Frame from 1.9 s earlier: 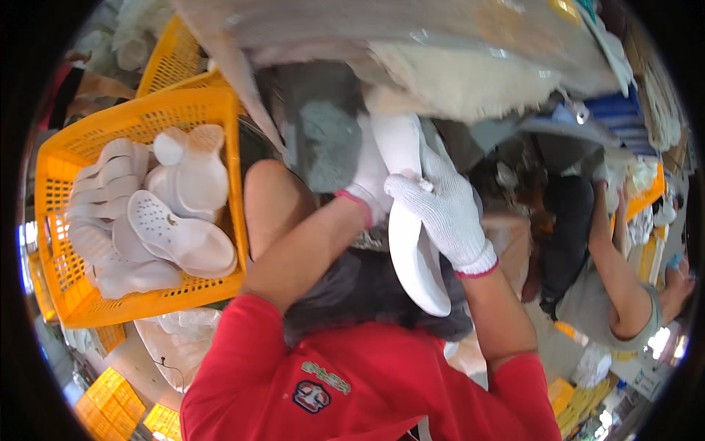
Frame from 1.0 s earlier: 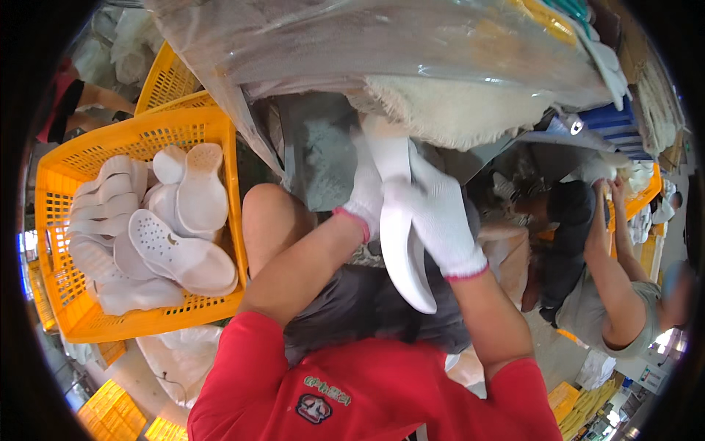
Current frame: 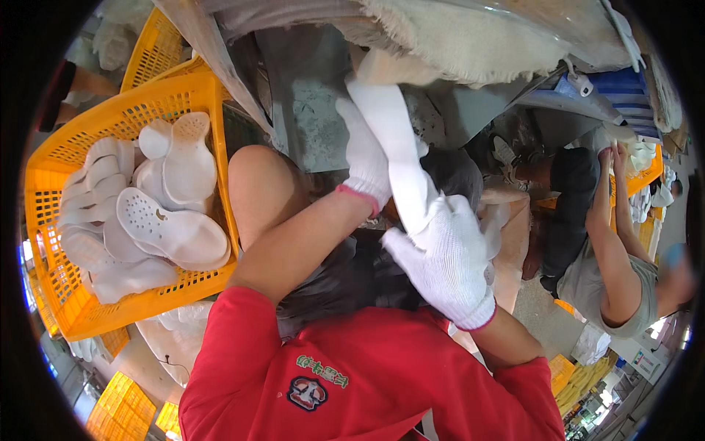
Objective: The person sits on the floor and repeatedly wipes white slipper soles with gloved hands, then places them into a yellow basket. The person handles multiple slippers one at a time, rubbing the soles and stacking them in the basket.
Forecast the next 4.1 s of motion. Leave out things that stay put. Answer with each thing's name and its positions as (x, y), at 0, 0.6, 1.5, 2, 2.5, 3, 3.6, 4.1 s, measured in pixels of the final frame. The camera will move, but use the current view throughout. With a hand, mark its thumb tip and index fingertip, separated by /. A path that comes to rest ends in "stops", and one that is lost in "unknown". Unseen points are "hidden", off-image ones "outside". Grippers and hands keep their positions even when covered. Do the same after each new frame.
white slipper sole: (399, 160) (433, 189) hidden hidden hidden hidden hidden hidden
white slipper sole: (188, 161) (188, 161) (188, 161) (213, 185) (480, 187) (463, 118) (418, 150) (493, 125)
left hand: (341, 104)/(398, 117) (362, 99)/(411, 101) (299, 176)/(291, 163) (266, 208)/(281, 183) (461, 136)/(464, 135) (425, 86)/(429, 79) (436, 138)/(421, 116) (459, 82)/(460, 93)
right hand: (399, 224)/(415, 202) (461, 245)/(450, 227) (517, 272)/(511, 271) (405, 224)/(405, 181) (490, 255)/(518, 226) (482, 129)/(495, 101) (460, 87)/(463, 79) (499, 151)/(539, 119)

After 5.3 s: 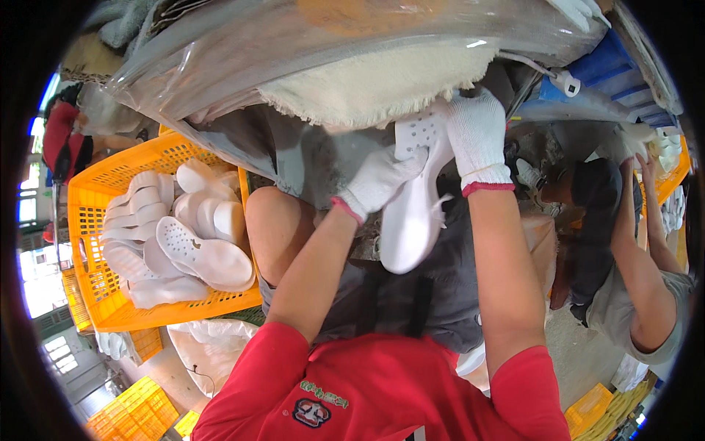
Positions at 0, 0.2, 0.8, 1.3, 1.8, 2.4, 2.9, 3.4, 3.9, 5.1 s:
white slipper sole: (416, 187) (454, 184) (371, 144) (375, 142) (364, 175) (369, 151) (364, 147) (375, 225) (392, 209) hidden
left hand: (426, 150)/(421, 153) (444, 122)/(442, 122) (352, 110)/(381, 110) (387, 142)/(374, 128) (348, 89)/(381, 101) (344, 100)/(382, 92) (335, 118)/(371, 107) (385, 134)/(395, 134) (372, 142)/(385, 137) (165, 223)/(160, 225)
right hand: (442, 107)/(445, 101) (442, 168)/(453, 132) (382, 176)/(362, 138) (380, 153)/(381, 142) (352, 163)/(349, 150) (354, 188)/(363, 151) (349, 172)/(372, 148) (353, 202)/(362, 165) (413, 240)/(413, 216) (511, 270)/(518, 255)

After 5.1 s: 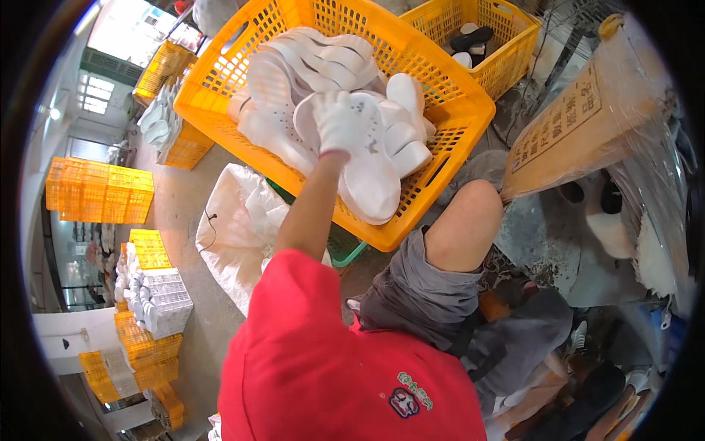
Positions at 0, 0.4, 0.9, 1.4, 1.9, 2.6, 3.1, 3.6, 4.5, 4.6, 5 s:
white slipper sole: (366, 160) (311, 98) (569, 336) (599, 308) (570, 264) (610, 307) (611, 263) (564, 296) (572, 255) (578, 251) (569, 243)
left hand: (369, 102)/(360, 98) (319, 102)/(337, 90) (582, 282)/(589, 281) (605, 258)/(609, 256) (568, 250)/(560, 220) (614, 255)/(607, 270) (604, 230)/(602, 245) (592, 273)/(580, 274) (584, 207)/(588, 227) (582, 215)/(587, 227) (564, 241)/(563, 222)
right hand: (533, 387)/(542, 381) (529, 339)/(544, 320) (554, 393)/(571, 383) (600, 335)/(622, 325) (614, 264)/(611, 263) (602, 324)/(637, 327) (613, 284)/(636, 289) (612, 267)/(618, 260) (577, 269)/(593, 237) (577, 269)/(595, 239) (580, 254)/(583, 247)

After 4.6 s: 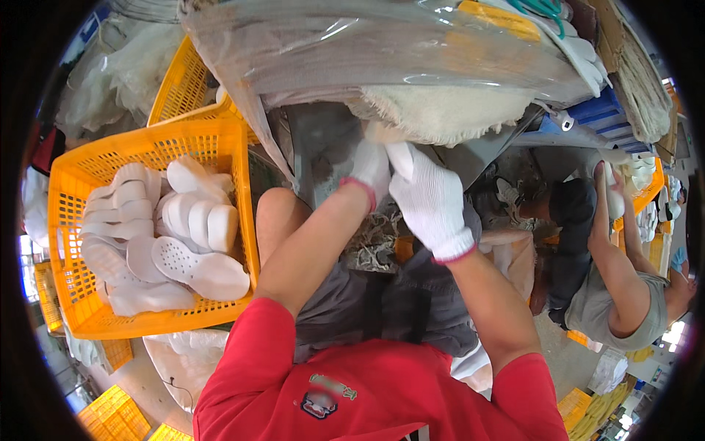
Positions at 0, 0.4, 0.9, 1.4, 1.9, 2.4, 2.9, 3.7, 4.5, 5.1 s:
white slipper sole: (401, 160) (393, 159) (402, 224) (404, 199) (394, 163) (402, 217) (400, 168) (393, 212) hidden hidden
white slipper sole: (201, 268) (201, 268) (201, 268) (201, 268) (201, 268) (201, 268) (201, 268) (201, 268) (203, 267) (374, 220)
left hand: (381, 127)/(399, 130) (394, 159)/(380, 145) (386, 131)/(406, 145) (365, 137)/(402, 147) (378, 136)/(404, 144) (373, 130)/(398, 127) (373, 124)/(386, 129) (373, 138)/(387, 137) (170, 233)/(159, 255) (298, 217)/(298, 210)
right hand: (405, 181)/(390, 143) (397, 165)/(395, 156) (379, 221)/(390, 168) (386, 272)/(417, 229) (378, 199)/(405, 164) (391, 166)/(392, 146) (393, 213)/(400, 197) (429, 266)/(418, 253) (502, 297)/(501, 291) (429, 257)/(431, 225)

